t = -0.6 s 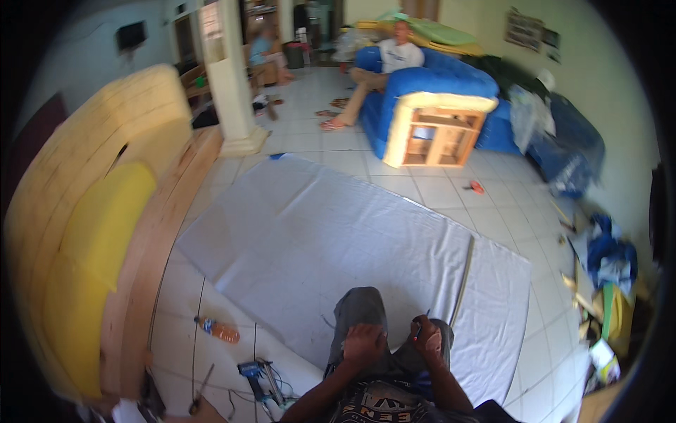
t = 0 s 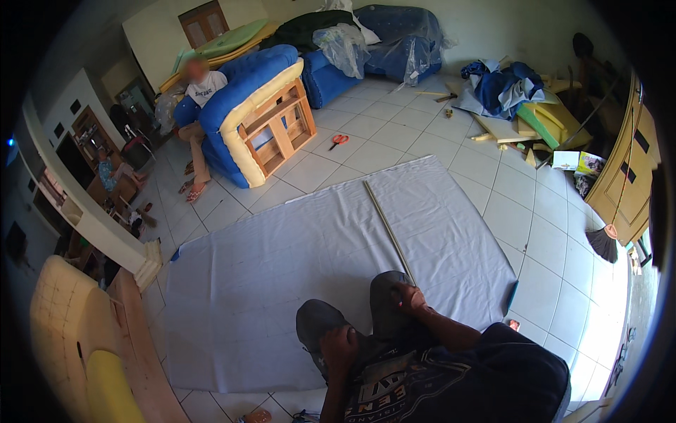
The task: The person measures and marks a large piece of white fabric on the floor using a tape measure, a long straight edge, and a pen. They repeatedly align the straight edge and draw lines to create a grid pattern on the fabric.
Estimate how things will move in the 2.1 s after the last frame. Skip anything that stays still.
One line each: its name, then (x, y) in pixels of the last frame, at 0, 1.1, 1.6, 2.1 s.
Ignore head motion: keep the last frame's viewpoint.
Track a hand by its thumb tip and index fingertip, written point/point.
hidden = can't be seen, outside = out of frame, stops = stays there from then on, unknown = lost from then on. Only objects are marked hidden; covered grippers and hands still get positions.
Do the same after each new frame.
long metal straight edge: (390, 233) (461, 234) (395, 223) (392, 218)
blue pen: (406, 286) (467, 301) (427, 291) (429, 291)
left hand: (353, 331)/(349, 329) (344, 343)/(340, 345) (346, 310)/(341, 310) (387, 237)/(380, 222)
right hand: (394, 296)/(397, 285) (448, 312)/(453, 305) (415, 303)/(418, 297) (417, 303)/(419, 299)

